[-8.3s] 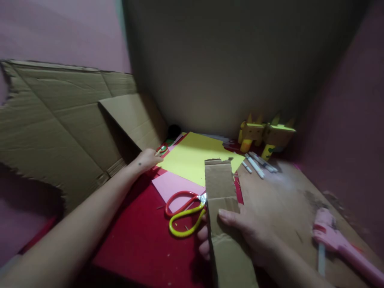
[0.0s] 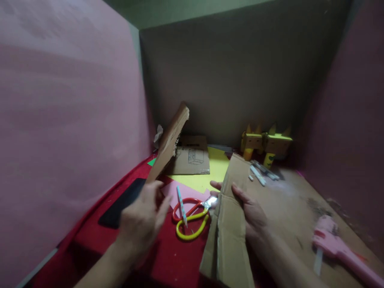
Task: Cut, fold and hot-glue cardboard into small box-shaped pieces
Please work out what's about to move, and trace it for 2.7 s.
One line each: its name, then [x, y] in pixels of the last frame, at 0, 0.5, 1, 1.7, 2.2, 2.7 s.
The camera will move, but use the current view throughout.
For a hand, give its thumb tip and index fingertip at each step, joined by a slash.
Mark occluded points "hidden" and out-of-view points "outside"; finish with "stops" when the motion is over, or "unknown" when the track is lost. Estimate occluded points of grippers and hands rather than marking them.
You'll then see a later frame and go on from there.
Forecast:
long creased cardboard strip: [233, 224] [226, 229] [225, 227] [221, 218] [222, 222] [221, 223]
short cardboard rectangle: [210, 246] [204, 259] hidden hidden hidden hidden
large torn cardboard sheet: [169, 144] [123, 137] [109, 136] stops
printed rectangular cardboard panel: [191, 155] [191, 155] [191, 155] [179, 142] [136, 138] [136, 139]
left hand: [173, 189]/[167, 180] [104, 151]/[103, 161] [88, 166]/[62, 148] [180, 162]/[178, 155] [135, 152]/[129, 150] [137, 147]/[127, 147]
right hand: [227, 184]/[212, 183] [219, 192]/[203, 193] [219, 192]/[203, 193] [215, 194]/[200, 196] [214, 195]/[200, 198] [214, 196]/[200, 200]

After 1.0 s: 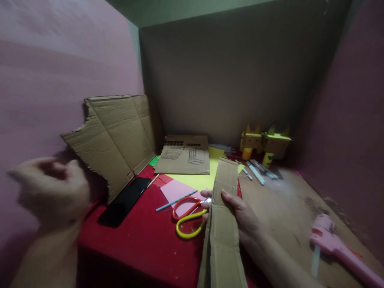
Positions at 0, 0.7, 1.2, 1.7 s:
long creased cardboard strip: [225, 226] [221, 218] [222, 222] [221, 223]
printed rectangular cardboard panel: [184, 155] [179, 142] [137, 138] [136, 138]
left hand: [88, 165]/[62, 147] [180, 162]/[178, 155] [135, 152]/[128, 150] [137, 146]/[127, 147]

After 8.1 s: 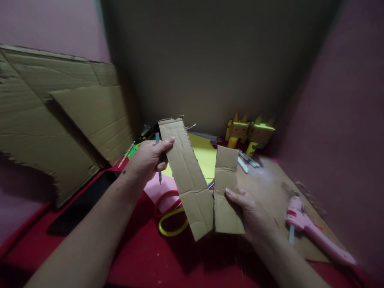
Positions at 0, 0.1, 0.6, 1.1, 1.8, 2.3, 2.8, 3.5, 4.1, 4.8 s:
long creased cardboard strip: [187, 179] [186, 179] [183, 173] [183, 174] [184, 171] [177, 153] [191, 175] [221, 184] [223, 192] [223, 193]
short cardboard rectangle: [227, 190] [227, 191] [228, 189] [228, 183] [226, 183] [202, 178] [177, 172] stops
blue pencil: [159, 158] [159, 158] [158, 157] [155, 157] [154, 158] [143, 151] [159, 157] [171, 166] [164, 166] [162, 164]
left hand: [175, 141]/[169, 152] [175, 141]/[168, 152] [173, 138]/[169, 147] [173, 138]/[167, 148] [170, 136]/[162, 148] [153, 127]/[149, 138] [179, 141]/[172, 153] [176, 172]/[174, 171] [166, 168]/[162, 168] [163, 165]/[163, 166]
right hand: [223, 191]/[216, 187] [223, 191]/[215, 187] [223, 192]/[218, 187] [223, 188]/[223, 179] [221, 189]/[220, 176] unknown

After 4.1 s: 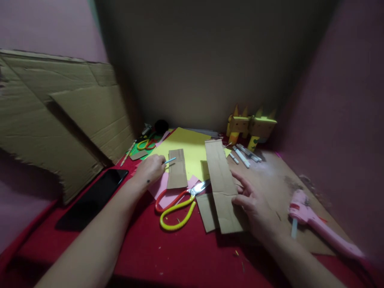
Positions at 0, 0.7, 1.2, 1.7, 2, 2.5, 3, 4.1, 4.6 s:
long creased cardboard strip: [223, 186] [223, 187] [223, 189] [221, 185] [219, 179] [217, 175] [221, 168] [221, 166] [220, 165]
left hand: [167, 165]/[163, 165] [164, 162]/[164, 163] [162, 158]/[164, 156] [170, 156]/[171, 154] [214, 187]/[212, 186] [219, 200]/[221, 185] [220, 195]/[224, 184] stops
right hand: [233, 201]/[229, 173] [233, 203]/[226, 173] [235, 203]/[227, 173] [234, 203]/[226, 174] [231, 202]/[226, 171] [222, 198]/[219, 183] [221, 194]/[221, 176] [222, 195]/[219, 179] [221, 196]/[218, 179]

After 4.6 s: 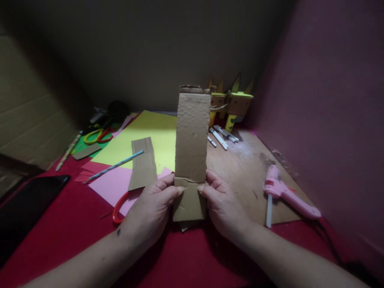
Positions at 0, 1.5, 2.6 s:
long creased cardboard strip: [192, 154] [191, 152] [204, 178]
left hand: [193, 190]/[197, 175] [192, 191]/[192, 171] [198, 204]/[205, 207]
right hand: [195, 191]/[191, 171] [192, 193]/[194, 175] [199, 174]/[188, 172]

